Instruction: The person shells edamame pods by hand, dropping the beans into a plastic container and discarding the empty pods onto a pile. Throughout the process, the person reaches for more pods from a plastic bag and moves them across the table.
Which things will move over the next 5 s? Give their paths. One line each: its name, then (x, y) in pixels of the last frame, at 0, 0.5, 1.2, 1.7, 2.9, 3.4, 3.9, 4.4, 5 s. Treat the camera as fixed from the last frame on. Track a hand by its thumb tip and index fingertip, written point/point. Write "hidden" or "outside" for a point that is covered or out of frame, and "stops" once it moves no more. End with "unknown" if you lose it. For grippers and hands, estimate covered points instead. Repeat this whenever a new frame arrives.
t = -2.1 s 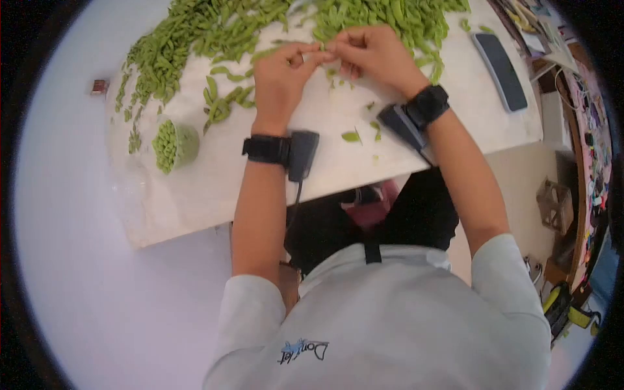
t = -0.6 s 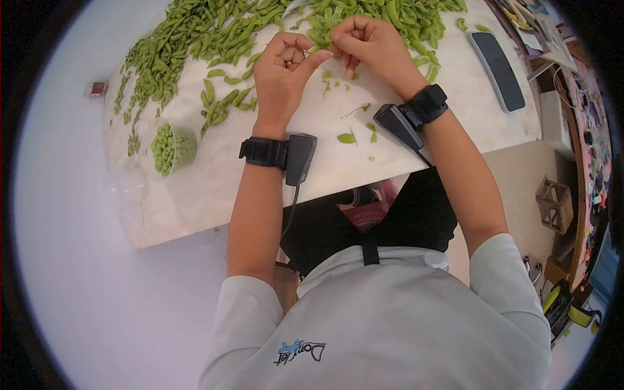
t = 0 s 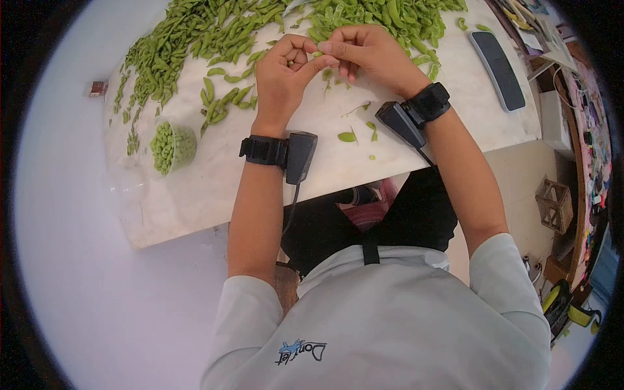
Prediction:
green edamame pod: (320, 49) (333, 26) (320, 39) hidden hidden hidden hidden hidden hidden
green edamame pod: hidden hidden hidden hidden hidden (236, 33) (238, 21) (333, 23) (334, 34)
left hand: (327, 59)/(314, 54) (328, 58)/(314, 50) (317, 47)/(308, 41) (141, 121)/(150, 130) (230, 35)/(234, 30) (246, 37)/(239, 33) (238, 33)/(232, 29) (328, 21)/(322, 11) (329, 34)/(324, 30)
right hand: (325, 49)/(330, 62) (342, 18)/(335, 25) (333, 29)/(324, 40) (354, 30)/(347, 43) (374, 8)/(367, 35) (358, 11)/(362, 39) (355, 12)/(349, 28) (342, 24)/(338, 25) (338, 37)/(344, 51)

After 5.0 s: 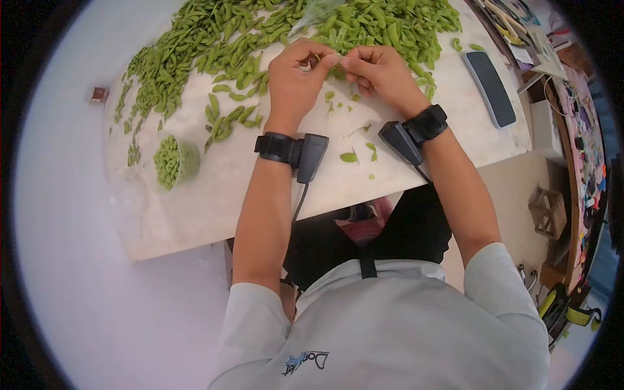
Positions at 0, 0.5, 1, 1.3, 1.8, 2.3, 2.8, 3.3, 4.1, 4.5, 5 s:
green edamame pod: (339, 58) (343, 56) (380, 30) (337, 45) (338, 48) (337, 50) (334, 52) (338, 49) (334, 46) (339, 43) (345, 39)
left hand: (335, 58)/(330, 54) (336, 52)/(333, 47) (333, 53)/(328, 57) (326, 47)/(328, 51) (330, 50)/(333, 44) (328, 51)/(333, 44) (329, 54)/(332, 47) (327, 51)/(332, 46) (322, 43)/(330, 47) (327, 44)/(333, 47) (331, 51)/(330, 52)
right hand: (343, 62)/(348, 74) (348, 49)/(340, 65) (385, 27)/(368, 30) (353, 44)/(344, 51) (350, 48)/(342, 48) (348, 51)/(341, 50) (346, 52)/(341, 52) (350, 46)/(341, 50) (347, 49)/(338, 50) (353, 42)/(344, 55) (361, 36)/(354, 54)

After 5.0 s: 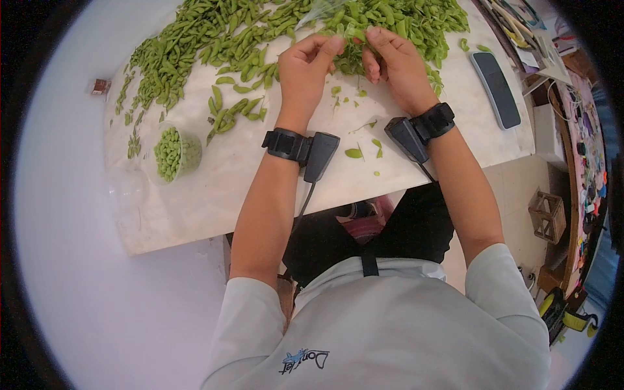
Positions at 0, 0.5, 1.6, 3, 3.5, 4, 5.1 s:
green edamame pod: (354, 34) (350, 40) (354, 41) (357, 51) (344, 37) (349, 44) (351, 45)
left hand: (339, 45)/(338, 47) (344, 47)/(342, 37) (346, 48)/(348, 36) (346, 50)/(348, 43) (336, 39)/(338, 30) (342, 46)/(343, 48) (346, 47)/(346, 53)
right hand: (370, 32)/(363, 49) (363, 37)/(362, 57) (365, 35)/(357, 51) (366, 48)/(388, 69) (361, 40)/(346, 60) (362, 43)/(369, 68) (360, 42)/(361, 66)

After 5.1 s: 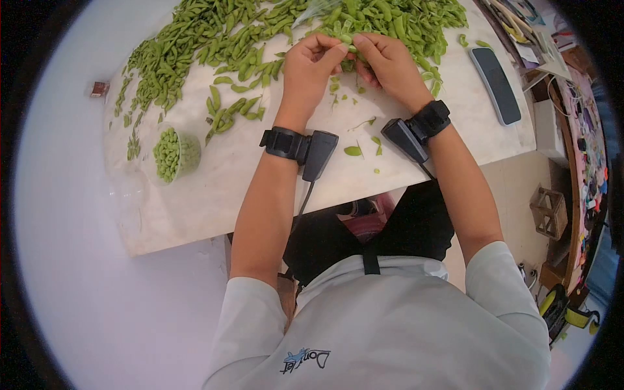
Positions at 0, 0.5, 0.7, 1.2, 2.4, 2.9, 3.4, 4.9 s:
left hand: (343, 44)/(343, 50) (343, 41)/(342, 41) (345, 42)/(340, 32) (347, 49)/(346, 43) (166, 104)/(165, 96) (356, 37)/(346, 40) (351, 37)/(351, 40) (352, 59)/(343, 49)
right hand: (357, 39)/(359, 62) (350, 46)/(354, 63) (353, 45)/(358, 58) (352, 48)/(355, 58) (358, 38)/(360, 57) (361, 40)/(354, 46) (360, 37)/(361, 56) (360, 41)/(355, 44)

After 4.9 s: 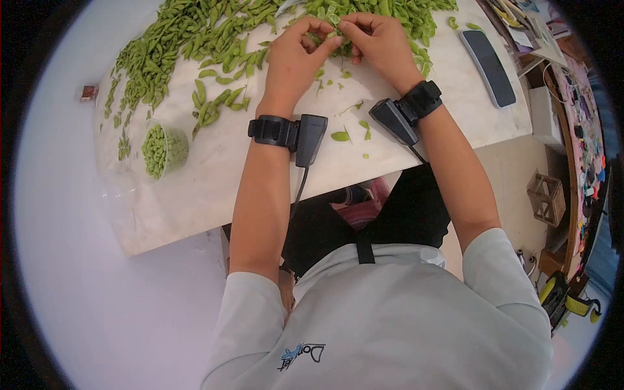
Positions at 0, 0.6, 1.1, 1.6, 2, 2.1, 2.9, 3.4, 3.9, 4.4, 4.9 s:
left hand: (336, 44)/(326, 34) (236, 64)/(223, 57) (138, 162)/(133, 161) (222, 66)/(231, 61) (340, 44)/(332, 28) (338, 47)/(329, 32) (340, 48)/(326, 39) (339, 47)/(327, 35) (340, 49)/(328, 39) (340, 45)/(327, 39) (333, 39)/(321, 33)

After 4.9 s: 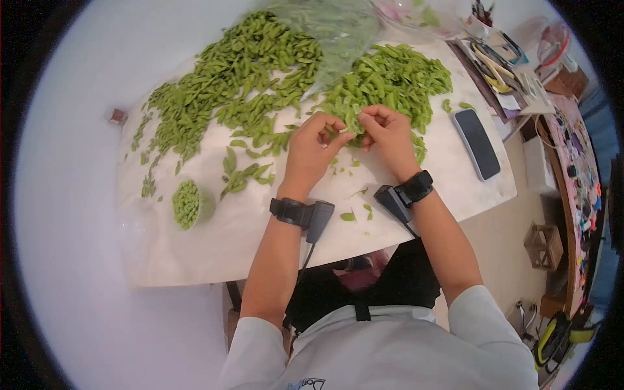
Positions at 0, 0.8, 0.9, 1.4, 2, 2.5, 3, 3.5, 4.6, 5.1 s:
green edamame pod: hidden hidden hidden hidden hidden (279, 71) (286, 68) (346, 121) (345, 127) (353, 133)
left hand: (349, 136)/(339, 130) (169, 206)/(165, 205) (164, 205)/(160, 205) (245, 118)/(244, 115) (286, 63)/(290, 53) (281, 73)/(282, 64) (294, 68)/(289, 66) (341, 126)/(339, 116) (342, 126)/(340, 125) (351, 134)/(349, 129)
right hand: (362, 116)/(360, 118) (364, 114)/(360, 116) (364, 113)/(361, 115) (381, 108)/(370, 106) (383, 112)/(378, 125) (368, 109)/(364, 127) (367, 111)/(364, 121) (356, 120)/(352, 122) (351, 125)/(358, 142) (359, 127)/(369, 144)

